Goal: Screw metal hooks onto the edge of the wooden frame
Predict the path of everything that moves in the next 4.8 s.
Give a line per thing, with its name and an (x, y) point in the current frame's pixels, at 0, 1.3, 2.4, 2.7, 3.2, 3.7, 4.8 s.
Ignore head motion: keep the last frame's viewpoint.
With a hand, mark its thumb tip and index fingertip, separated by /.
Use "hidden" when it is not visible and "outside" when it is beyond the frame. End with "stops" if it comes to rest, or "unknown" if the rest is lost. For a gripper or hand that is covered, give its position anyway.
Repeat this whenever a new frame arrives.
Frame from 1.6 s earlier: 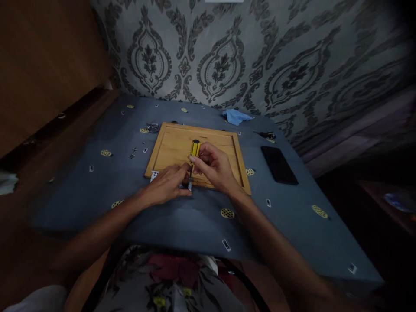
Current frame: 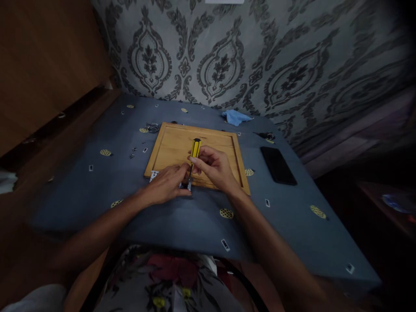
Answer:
yellow and black screwdriver: (194, 155) (200, 156) (197, 155) (198, 156) (198, 158) (203, 157) (194, 154)
right hand: (186, 160)/(190, 158) (191, 159)/(196, 158) (189, 158)/(192, 157) (190, 160)/(195, 157) (189, 161)/(197, 160) (192, 158)/(203, 160) (187, 157)/(194, 157)

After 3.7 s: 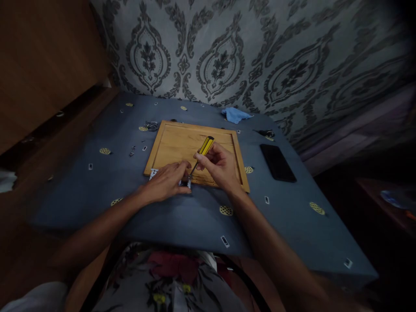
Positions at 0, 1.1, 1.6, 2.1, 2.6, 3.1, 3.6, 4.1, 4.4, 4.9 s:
yellow and black screwdriver: (202, 154) (194, 151) (195, 151) (197, 151) (206, 151) (202, 154) stops
left hand: (189, 191)/(189, 173) (189, 191)/(188, 174) (189, 191)/(188, 173) (189, 191)/(188, 173) (188, 192)/(191, 170) (189, 191)/(190, 172) (189, 191)/(189, 171) (189, 191)/(188, 173) (191, 189)/(190, 172) (217, 133)/(216, 117)
right hand: (192, 155)/(203, 157) (186, 155)/(194, 155) (186, 155)/(195, 156) (188, 155)/(195, 156) (196, 152)/(203, 151) (191, 156)/(199, 155) (188, 166)/(193, 161) (187, 162)/(194, 157) (187, 161)/(195, 158) (187, 160)/(198, 158)

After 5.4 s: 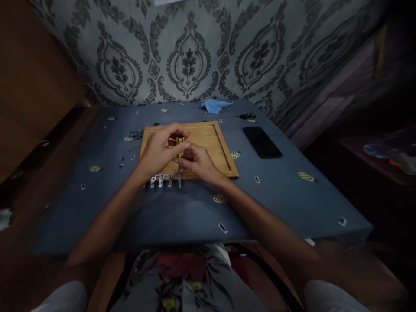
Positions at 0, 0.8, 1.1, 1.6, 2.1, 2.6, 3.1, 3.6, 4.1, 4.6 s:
yellow and black screwdriver: (181, 152) (177, 152) (177, 153) (176, 154) (175, 154) (175, 153) (178, 153) (177, 153) (160, 148) (150, 182)
left hand: (189, 143)/(188, 138) (184, 145)/(183, 139) (184, 145)/(182, 140) (184, 144)/(182, 140) (184, 144)/(181, 140) (184, 145)/(181, 139) (188, 149)/(183, 143) (185, 147)/(183, 141) (170, 151)/(175, 147) (177, 189)/(175, 178)
right hand: (170, 160)/(176, 154) (180, 192)/(177, 173) (180, 194)/(176, 172) (176, 193)/(177, 175) (176, 191)/(178, 176) stops

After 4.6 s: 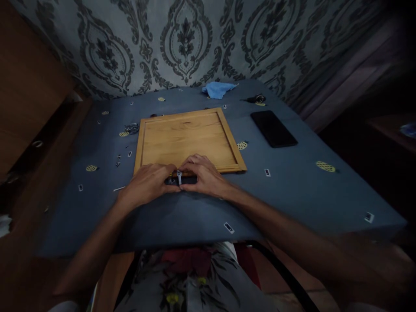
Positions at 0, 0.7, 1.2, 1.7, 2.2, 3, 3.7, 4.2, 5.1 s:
yellow and black screwdriver: (148, 180) (150, 179) (150, 179) (150, 179) (144, 181) (145, 181) (148, 182) (149, 181) (155, 142)
left hand: (177, 187)/(176, 174) (179, 182)/(178, 172) (179, 183)/(178, 173) (180, 182)/(178, 173) (170, 187)/(169, 170) (169, 185)/(169, 173) (174, 186)/(177, 172) (174, 187)/(177, 172) (174, 93)/(163, 138)
right hand: (179, 186)/(178, 172) (178, 187)/(178, 174) (184, 185)/(185, 173) (182, 184)/(177, 179) (182, 182)/(177, 182) (182, 184)/(177, 184) (183, 183)/(178, 183) (180, 183)/(180, 184) (181, 184)/(181, 186)

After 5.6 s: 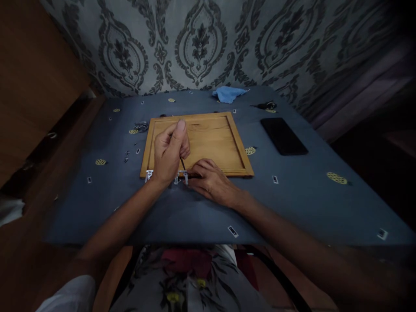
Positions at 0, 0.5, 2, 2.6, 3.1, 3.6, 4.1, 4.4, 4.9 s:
yellow and black screwdriver: (179, 152) (182, 153) (185, 147) (185, 148) (186, 148) (186, 149) (179, 142) (183, 148) (185, 150)
left hand: (191, 114)/(180, 147) (192, 120)/(183, 149) (191, 138)/(190, 138) (190, 144)/(188, 140) (189, 144)/(191, 138) (187, 147)/(192, 143) (182, 140)/(186, 134) (186, 145)/(189, 141) (187, 148)/(190, 143)

